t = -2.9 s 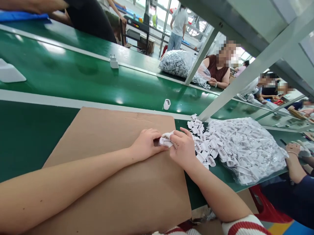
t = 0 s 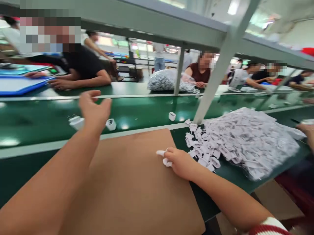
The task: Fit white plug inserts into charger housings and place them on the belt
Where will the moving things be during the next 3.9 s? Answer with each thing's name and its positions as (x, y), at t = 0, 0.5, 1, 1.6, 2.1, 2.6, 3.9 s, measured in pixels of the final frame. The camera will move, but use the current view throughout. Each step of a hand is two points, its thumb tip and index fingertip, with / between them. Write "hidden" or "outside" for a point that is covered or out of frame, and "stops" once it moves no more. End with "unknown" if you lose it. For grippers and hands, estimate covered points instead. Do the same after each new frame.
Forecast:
white charger housing: (111, 125) (126, 127) (159, 157) (155, 158) (155, 158) (154, 159) (87, 128)
white plug insert: (167, 161) (173, 150) (173, 152) (171, 154) (170, 155) (170, 155) (82, 123)
white charger housing: (172, 116) (172, 116) (172, 116) (172, 116) (172, 116) (172, 116) (110, 122)
left hand: (121, 101)/(108, 95) (130, 131)/(127, 126) (167, 161)/(165, 156) (166, 161)/(164, 159) (166, 161)/(163, 160) (165, 161)/(162, 162) (122, 120)/(109, 122)
right hand: (172, 163)/(162, 162) (167, 152)/(165, 148) (172, 153)/(164, 149) (169, 153)/(165, 157) (168, 154)/(164, 157) (167, 154)/(164, 158) (185, 138)/(185, 134)

